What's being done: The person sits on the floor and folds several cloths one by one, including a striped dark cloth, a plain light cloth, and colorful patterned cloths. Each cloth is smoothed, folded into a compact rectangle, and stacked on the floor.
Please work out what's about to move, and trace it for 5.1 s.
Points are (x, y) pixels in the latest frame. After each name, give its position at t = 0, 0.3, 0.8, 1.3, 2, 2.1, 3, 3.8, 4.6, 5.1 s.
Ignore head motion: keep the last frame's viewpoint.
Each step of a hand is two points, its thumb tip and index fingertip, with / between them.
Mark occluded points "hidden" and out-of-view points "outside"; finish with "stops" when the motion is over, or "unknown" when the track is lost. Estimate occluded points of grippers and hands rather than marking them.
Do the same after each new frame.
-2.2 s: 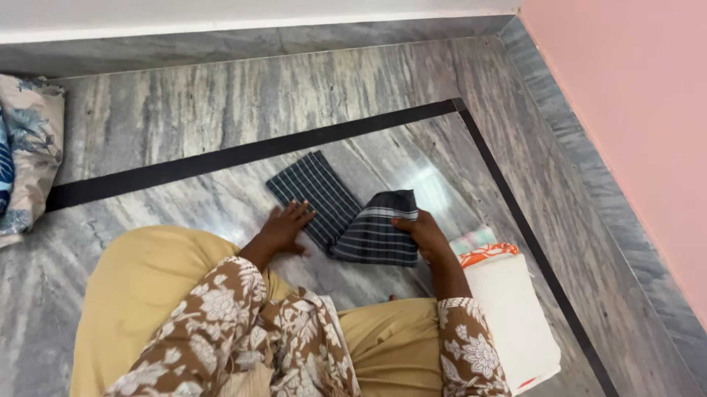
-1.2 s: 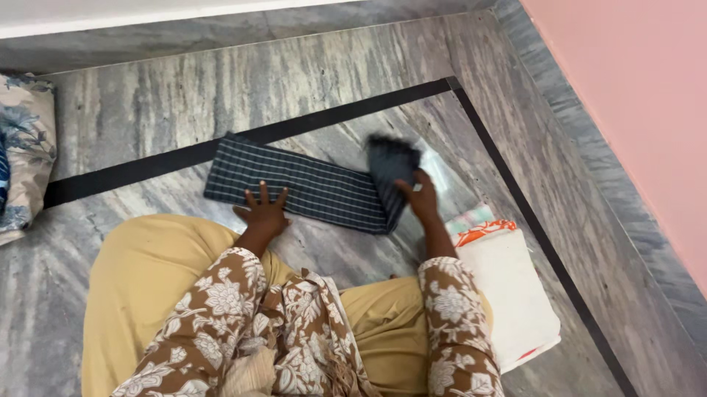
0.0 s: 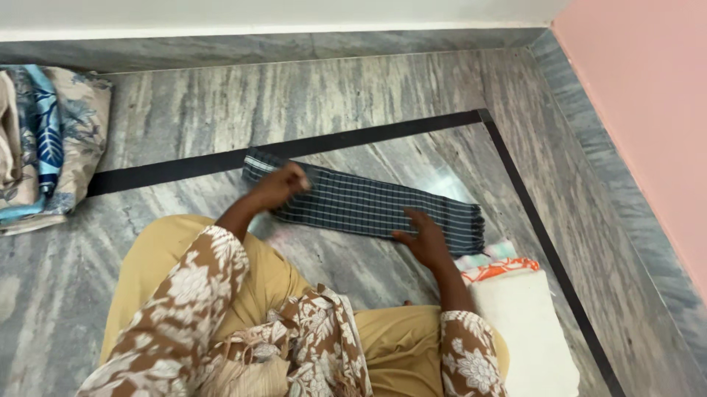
dark striped cloth: (360, 205) (392, 219) (321, 224) (355, 142) (360, 180) (358, 180) (366, 173) (329, 167) (338, 196) (338, 200)
left hand: (306, 186)/(301, 183) (322, 201)/(325, 199) (217, 146)/(213, 146) (206, 129)/(215, 133) (264, 195)/(244, 193) (263, 199)/(245, 194) (257, 159)/(255, 160) (169, 127)/(190, 133) (242, 157)/(213, 147) (241, 189)/(222, 173)
right hand: (392, 237)/(404, 210) (364, 264)/(367, 229) (430, 246)/(439, 238) (506, 218)/(501, 204) (394, 247)/(402, 226) (388, 245)/(394, 223) (389, 264)/(387, 244) (504, 204)/(498, 212) (420, 232)/(441, 205) (407, 255)/(419, 229)

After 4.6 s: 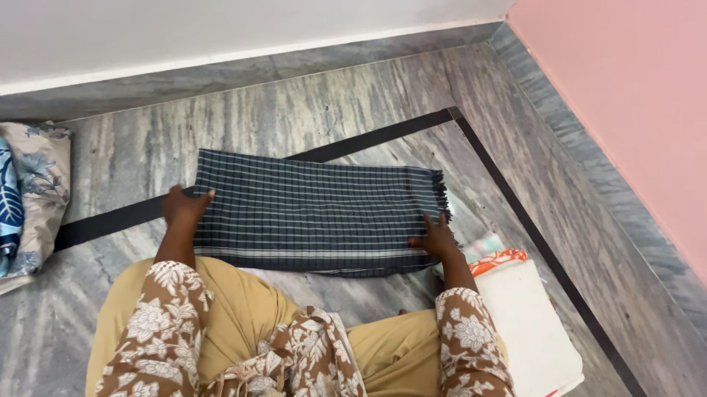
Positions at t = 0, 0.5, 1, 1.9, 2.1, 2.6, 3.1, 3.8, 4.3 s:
dark striped cloth: (320, 215) (322, 218) (321, 201) (310, 192) (311, 192) (317, 193) (356, 202) stops
left hand: (217, 189)/(186, 182) (221, 220)/(199, 206) (220, 189)/(204, 184) (197, 193)/(195, 198) (207, 194)/(203, 196) (225, 184)/(221, 188) (325, 230)/(326, 200) (338, 249)/(338, 218) (264, 240)/(277, 226)
right hand: (408, 240)/(425, 211) (398, 265)/(407, 237) (394, 260)/(406, 229) (399, 258)/(410, 244) (396, 258)/(409, 241) (377, 252)/(390, 226) (371, 261)/(380, 228) (372, 262)/(378, 228) (347, 253)/(353, 219)

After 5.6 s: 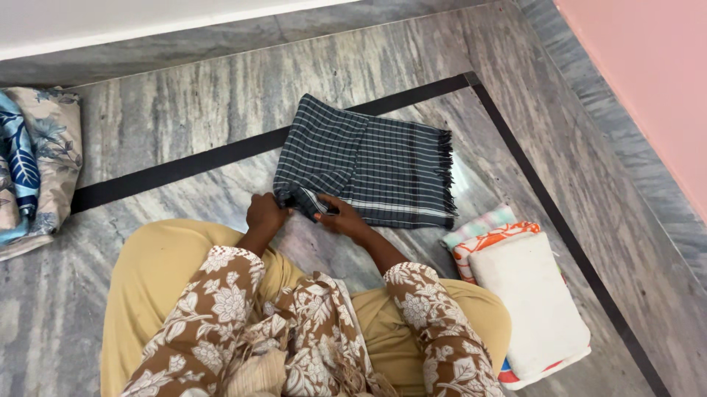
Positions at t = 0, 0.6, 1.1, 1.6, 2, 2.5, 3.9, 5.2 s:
dark striped cloth: (365, 164) (358, 164) (360, 172) (362, 170) (360, 172) (357, 164) (327, 185) (349, 119)
left hand: (291, 206)/(274, 201) (273, 211)/(265, 209) (322, 219)/(335, 202) (344, 234)/(348, 215) (293, 200)/(268, 187) (305, 194)/(291, 167) (289, 169)/(269, 166) (304, 89)/(298, 103)
right hand: (317, 217)/(319, 198) (350, 196)/(354, 193) (342, 210)/(348, 214) (367, 205)/(377, 205) (428, 199)/(460, 212) (422, 169)/(428, 159) (296, 243)/(321, 214) (419, 117)/(423, 106)

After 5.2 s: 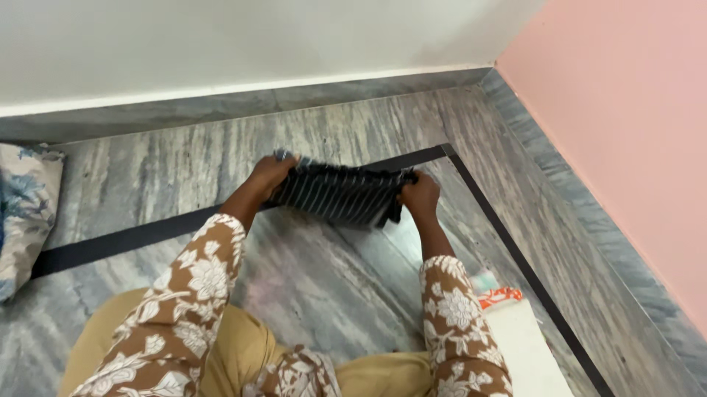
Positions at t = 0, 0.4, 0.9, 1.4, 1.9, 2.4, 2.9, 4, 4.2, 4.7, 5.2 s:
dark striped cloth: (340, 192) (330, 141) (325, 143) (326, 153) stops
plain cream towel: (519, 352) (519, 352) (519, 352) (519, 352) (522, 353) (521, 343) (527, 233) (326, 264) (327, 266) (317, 227) (314, 230)
left hand: (297, 157)/(290, 169) (292, 159)/(272, 144) (297, 197)/(292, 175) (313, 257)/(314, 242) (306, 299)/(306, 283) (307, 296)/(309, 281) (312, 284)/(310, 265) (276, 256)/(241, 250) (267, 247)/(250, 243) (228, 212)/(198, 200) (278, 273)/(284, 256)
right hand: (405, 186)/(408, 175) (381, 183)/(386, 161) (329, 204)/(341, 188) (403, 284)/(411, 262) (455, 316)/(473, 296) (529, 317)/(544, 302) (634, 272)/(679, 222) (339, 298)/(334, 275) (367, 272)/(360, 267) (426, 275)/(431, 269) (412, 265)/(437, 251)

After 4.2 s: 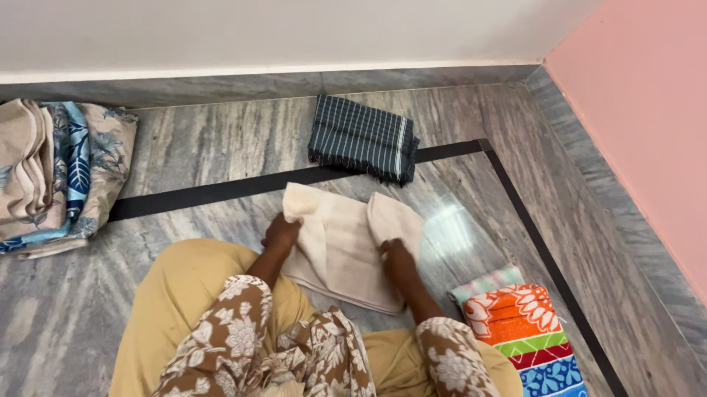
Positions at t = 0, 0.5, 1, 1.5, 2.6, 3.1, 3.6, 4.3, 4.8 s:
plain cream towel: (351, 248) (350, 209) (350, 215) (349, 212) (345, 212) (341, 208) (345, 220) (347, 214) (356, 210)
left hand: (300, 221)/(285, 216) (270, 183)/(245, 169) (307, 245)/(315, 231) (254, 234)/(249, 218) (285, 198)/(293, 189) (276, 227)/(276, 221) (273, 208)/(269, 202) (265, 201)/(268, 198) (270, 185)/(274, 180)
right hand: (390, 254)/(384, 248) (447, 264)/(453, 260) (435, 254)/(460, 243) (449, 246)/(461, 237) (473, 227)/(468, 222) (441, 264)/(440, 265) (461, 235)/(462, 234) (455, 248)/(452, 244) (479, 232)/(478, 227)

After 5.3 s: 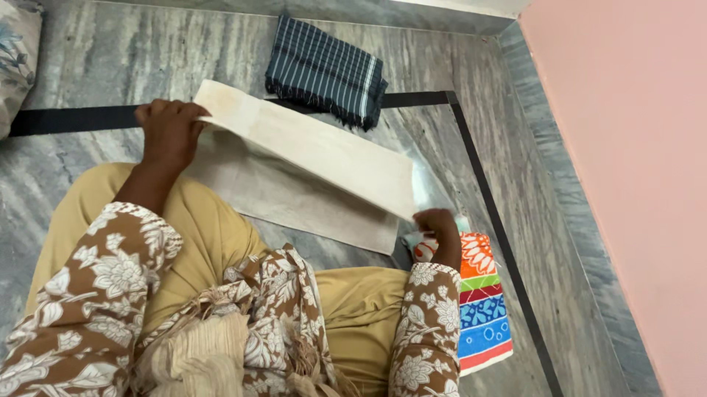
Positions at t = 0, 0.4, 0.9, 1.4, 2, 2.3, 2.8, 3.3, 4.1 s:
plain cream towel: (304, 165) (295, 169) (294, 170) (311, 154) (304, 153) (308, 153) (305, 157) (303, 154) (284, 142)
left hand: (203, 126)/(206, 119) (189, 170)/(186, 167) (199, 160)/(197, 155) (208, 119)/(214, 107) (199, 153)/(182, 143) (211, 142)/(168, 128) (215, 149)/(183, 137) (222, 137)/(208, 138) (230, 133)/(221, 115)
right hand: (420, 219)/(417, 215) (402, 235)/(401, 233) (394, 240)/(394, 242) (429, 203)/(426, 205) (396, 224)/(400, 228) (393, 213)/(399, 224) (388, 203)/(394, 215) (390, 176)/(391, 168) (296, 173)/(309, 153)

